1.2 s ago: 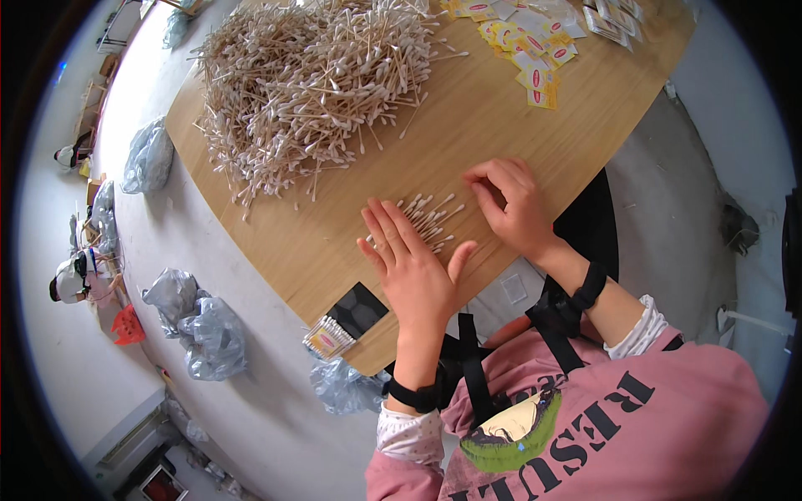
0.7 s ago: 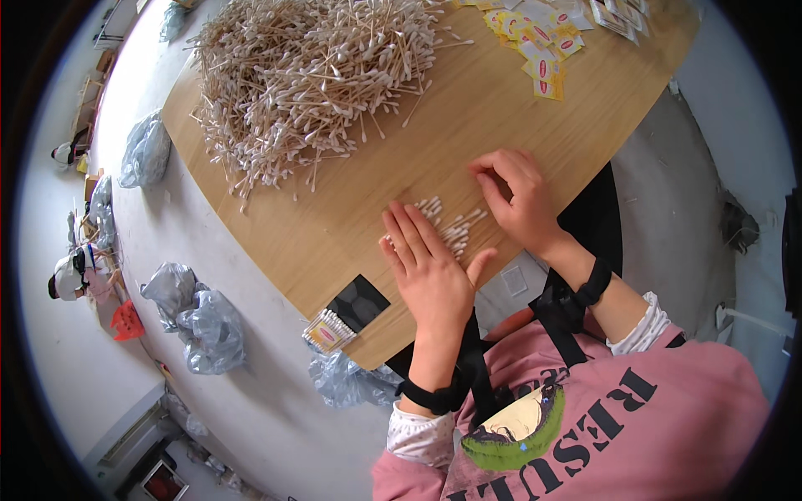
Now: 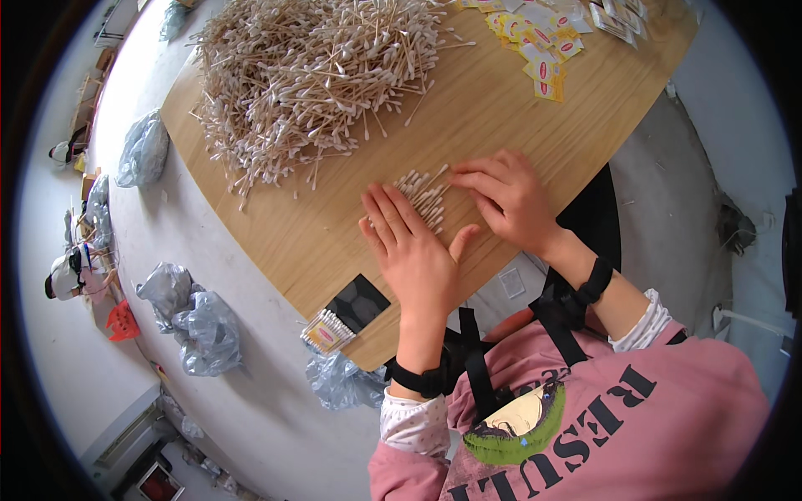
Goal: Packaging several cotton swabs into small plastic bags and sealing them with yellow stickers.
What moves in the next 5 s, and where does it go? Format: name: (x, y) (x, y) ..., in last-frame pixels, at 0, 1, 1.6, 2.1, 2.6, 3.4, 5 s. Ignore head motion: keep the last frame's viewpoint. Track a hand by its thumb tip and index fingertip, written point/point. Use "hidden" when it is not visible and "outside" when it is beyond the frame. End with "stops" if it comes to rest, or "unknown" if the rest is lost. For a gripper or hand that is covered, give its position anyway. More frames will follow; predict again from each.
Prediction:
small bunch of cotton swabs: (416, 203) (421, 211) (412, 220) stops
single cotton swab: hidden (452, 203) (452, 272) hidden hidden hidden hidden
single cotton swab: hidden hidden hidden hidden (404, 214) (449, 282) (568, 292)
left hand: (474, 223)/(385, 186) (479, 243)/(392, 202) (384, 276)/(332, 257) (396, 233)/(390, 233) (408, 260)/(401, 261) (371, 285)/(349, 274) (547, 302)/(547, 283)
right hand: (478, 192)/(458, 179) (483, 196)/(481, 190) (486, 256)/(483, 252) (484, 226)/(475, 217) (438, 190)/(431, 185) (471, 273)/(470, 265) (592, 286)/(587, 284)

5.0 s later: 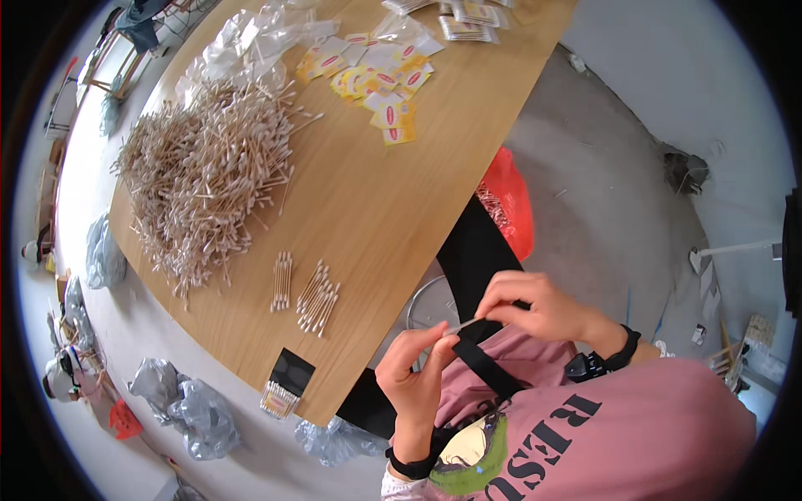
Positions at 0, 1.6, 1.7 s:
left hand: (445, 339)/(437, 323) (324, 308)/(273, 302) (343, 302)/(282, 295)
right hand: (490, 311)/(484, 310) (331, 267)/(318, 247) (330, 266)/(319, 248)

